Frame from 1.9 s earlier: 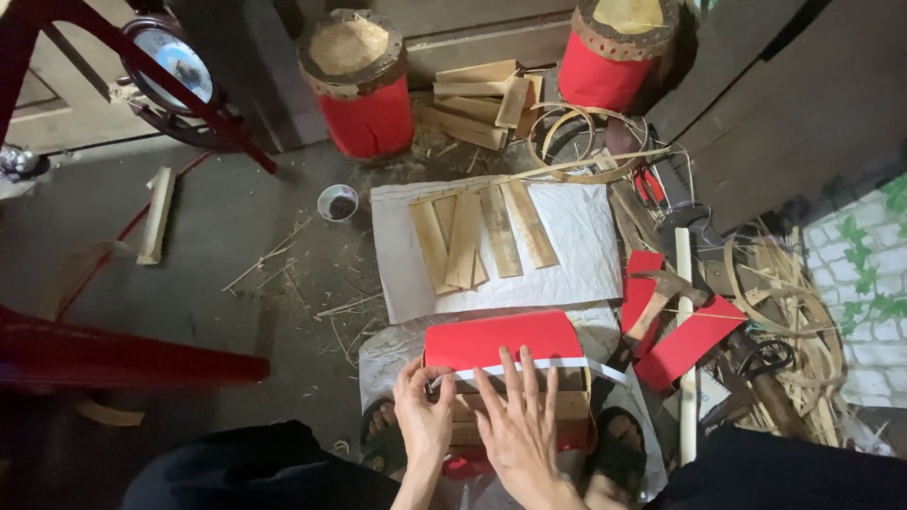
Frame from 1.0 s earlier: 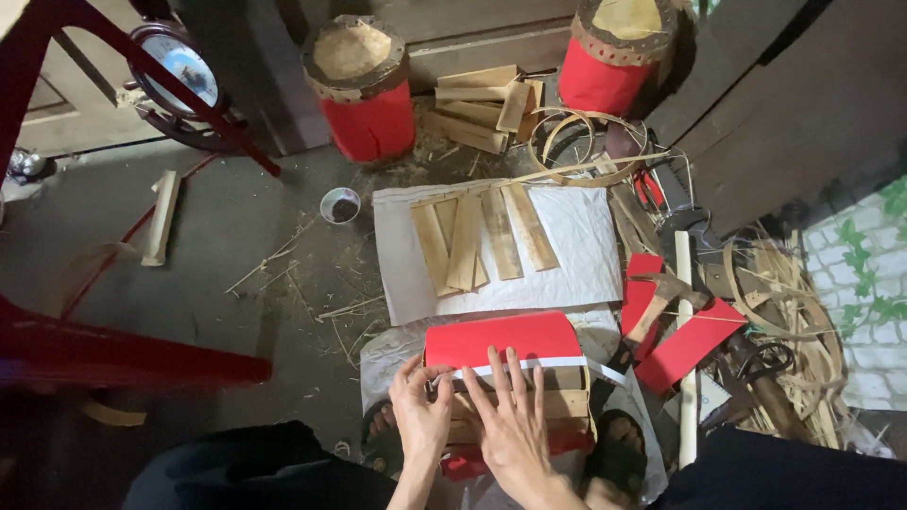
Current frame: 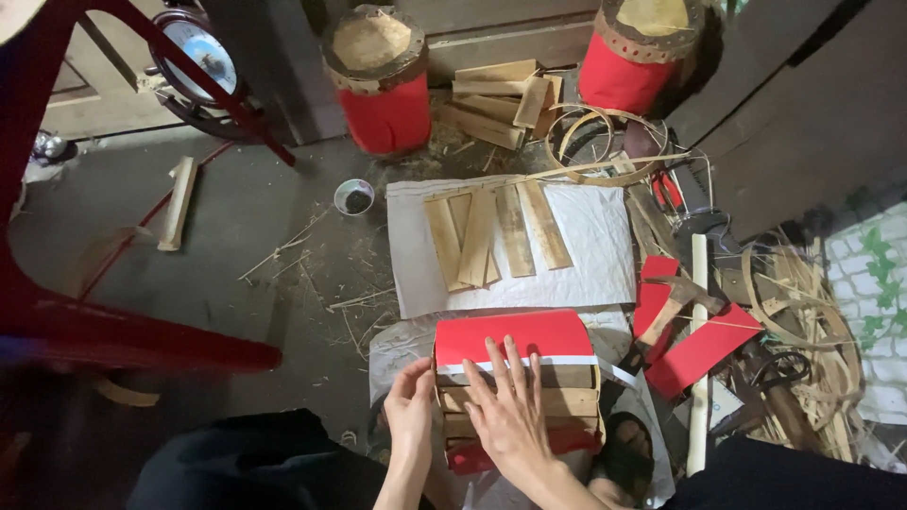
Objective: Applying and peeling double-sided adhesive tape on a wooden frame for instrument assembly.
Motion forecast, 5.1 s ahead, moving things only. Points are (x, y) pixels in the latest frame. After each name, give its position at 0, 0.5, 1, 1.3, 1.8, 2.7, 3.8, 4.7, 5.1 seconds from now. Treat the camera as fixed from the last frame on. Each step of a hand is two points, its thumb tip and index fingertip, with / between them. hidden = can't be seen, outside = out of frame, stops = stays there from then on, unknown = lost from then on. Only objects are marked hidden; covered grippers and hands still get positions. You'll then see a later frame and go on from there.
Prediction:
left hand: (429, 375)/(431, 363) (438, 372)/(431, 364) (432, 370)/(429, 363) (434, 369)/(431, 363) (423, 376)/(425, 367) (448, 373)/(433, 369) stops
right hand: (469, 403)/(463, 360) (462, 389)/(453, 361) (465, 392)/(454, 361) (455, 385)/(450, 353) (460, 368)/(459, 365) (471, 368)/(464, 363) (449, 365)/(455, 358) (445, 366)/(452, 351) (431, 349)/(453, 352)

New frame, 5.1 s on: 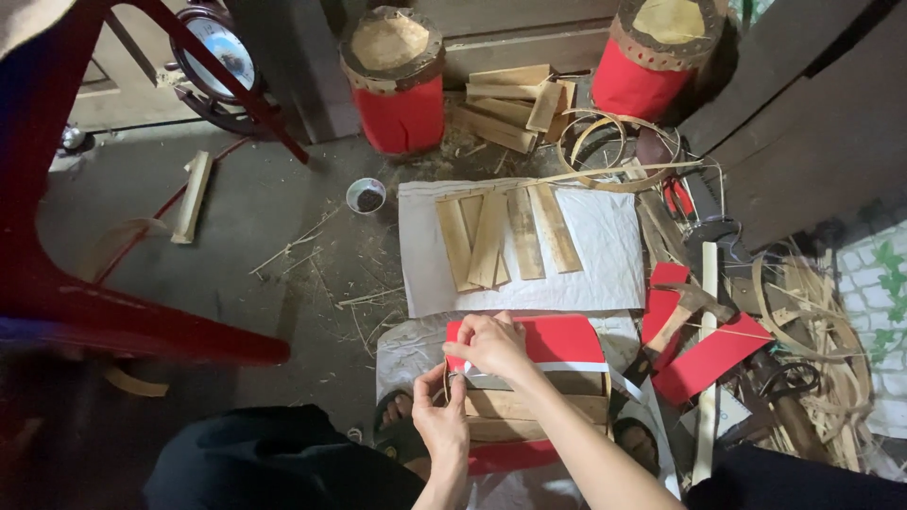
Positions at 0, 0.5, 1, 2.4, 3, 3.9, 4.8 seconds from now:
left hand: (458, 376)/(447, 368) (458, 377)/(447, 367) (458, 376)/(447, 367) (428, 383)/(447, 373) (441, 382)/(444, 375) stops
right hand: (442, 346)/(463, 350) (457, 365)/(460, 352) (458, 368)/(460, 351) (609, 379)/(610, 370) (473, 417)/(457, 379) (472, 420)/(453, 374) (464, 432)/(457, 408)

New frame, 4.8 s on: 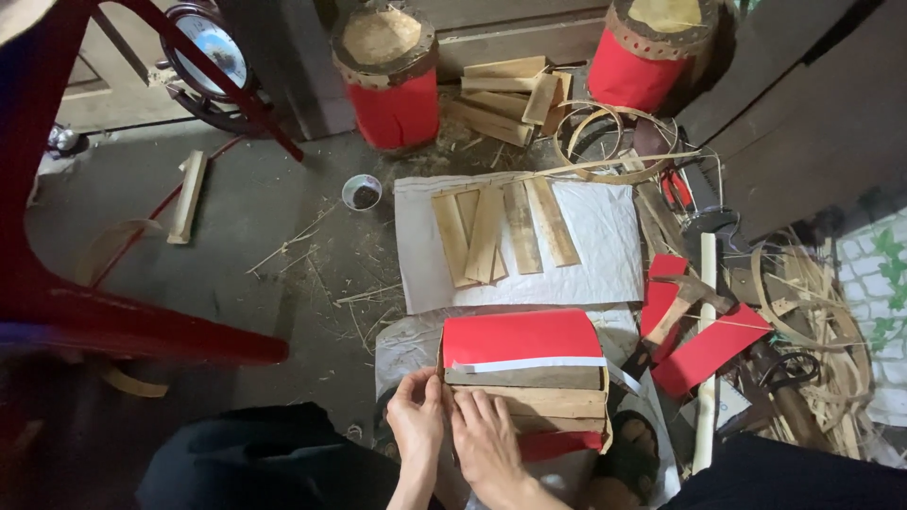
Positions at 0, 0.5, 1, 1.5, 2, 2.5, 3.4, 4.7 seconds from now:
left hand: (432, 380)/(438, 373) (436, 382)/(436, 374) (437, 372)/(436, 371) (438, 375)/(439, 374) (444, 393)/(442, 366) (444, 393)/(438, 369) (452, 389)/(439, 362) (440, 381)/(444, 368)
right hand: (461, 428)/(454, 403) (464, 428)/(449, 393) (479, 425)/(459, 391) (478, 424)/(461, 396) (474, 419)/(457, 388) (485, 411)/(464, 388) (623, 382)/(638, 378) (595, 376)/(620, 352)

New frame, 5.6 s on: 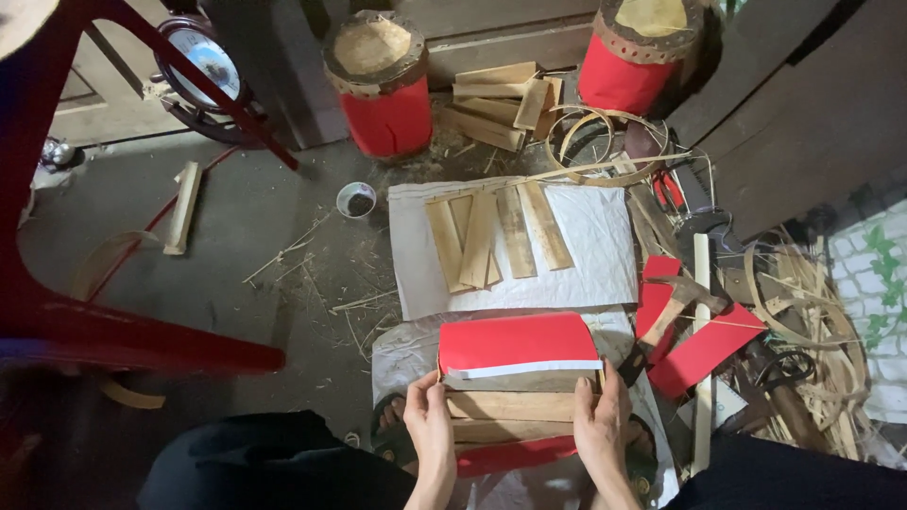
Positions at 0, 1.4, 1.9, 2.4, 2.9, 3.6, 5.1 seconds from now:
wooden drum frame with red paper wrap: (519, 391) (572, 401) (583, 405) (589, 403) (594, 402) (581, 398) (536, 379)
left hand: (434, 387)/(441, 376) (580, 480)/(536, 405) (595, 478)/(582, 416) (652, 476)/(615, 403) (567, 406)/(532, 352) (587, 444)/(543, 379) (455, 373)/(454, 358)
right hand: (586, 382)/(608, 362) (676, 406)/(687, 401) (689, 410)/(669, 411) (699, 408)/(682, 413) (702, 406)/(687, 412) (683, 407)/(677, 396) (488, 371)/(489, 352)

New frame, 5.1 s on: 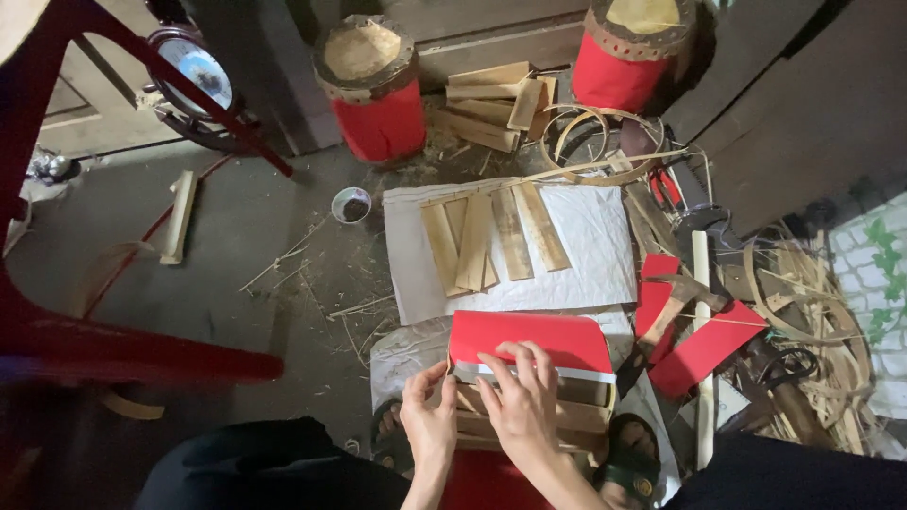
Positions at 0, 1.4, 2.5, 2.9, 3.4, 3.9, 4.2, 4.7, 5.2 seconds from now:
white double-sided tape strip: (558, 373) (551, 367) (552, 369) (524, 362) (555, 365) (599, 367) (626, 369) (633, 369) (646, 373)
left hand: (448, 379)/(447, 364) (459, 361)/(456, 375) (446, 371)/(465, 366) (462, 373)/(461, 367) (470, 373)/(465, 365) (516, 405)/(520, 380) (518, 401)/(522, 374) (540, 380)/(554, 373) (543, 371)/(544, 364)
right hand: (480, 378)/(482, 358) (477, 379)/(476, 375) (483, 365)/(478, 357) (515, 363)/(510, 352) (581, 369)/(575, 348) (646, 376)/(645, 350) (686, 379)/(688, 351) (695, 380)/(700, 354) (718, 386)/(728, 358)

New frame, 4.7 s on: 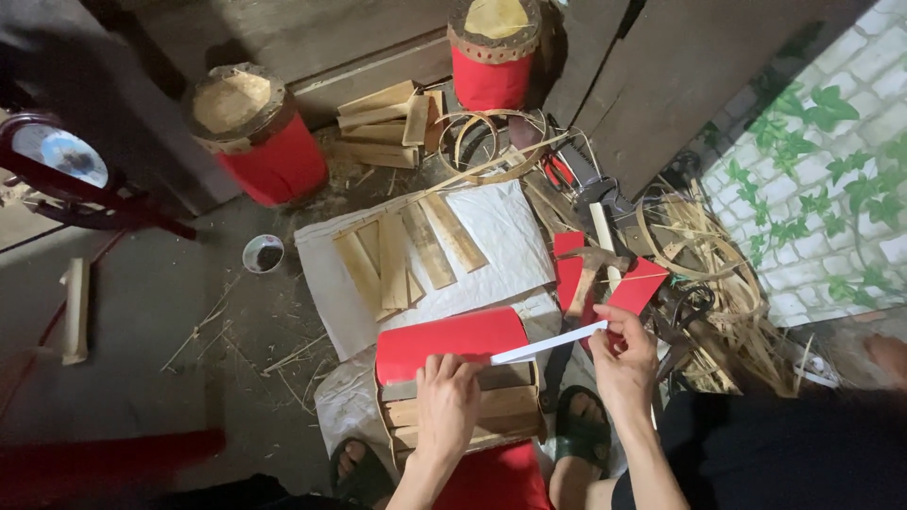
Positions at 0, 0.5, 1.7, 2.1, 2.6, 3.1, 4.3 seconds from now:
white double-sided tape strip: (548, 343) (562, 343) (564, 342) (572, 337) (569, 334) (534, 364) (514, 342)
left hand: (468, 376)/(480, 367) (469, 367)/(468, 360) (485, 348)/(484, 337) (504, 367)/(507, 357) (509, 352)/(512, 345) (515, 352)/(523, 343) (495, 346)/(511, 337)
right hand: (597, 338)/(595, 314) (617, 338)/(619, 311) (618, 331)/(626, 305) (621, 330)/(627, 304) (617, 326)/(624, 297) (646, 292)/(651, 269) (668, 388)/(690, 381)

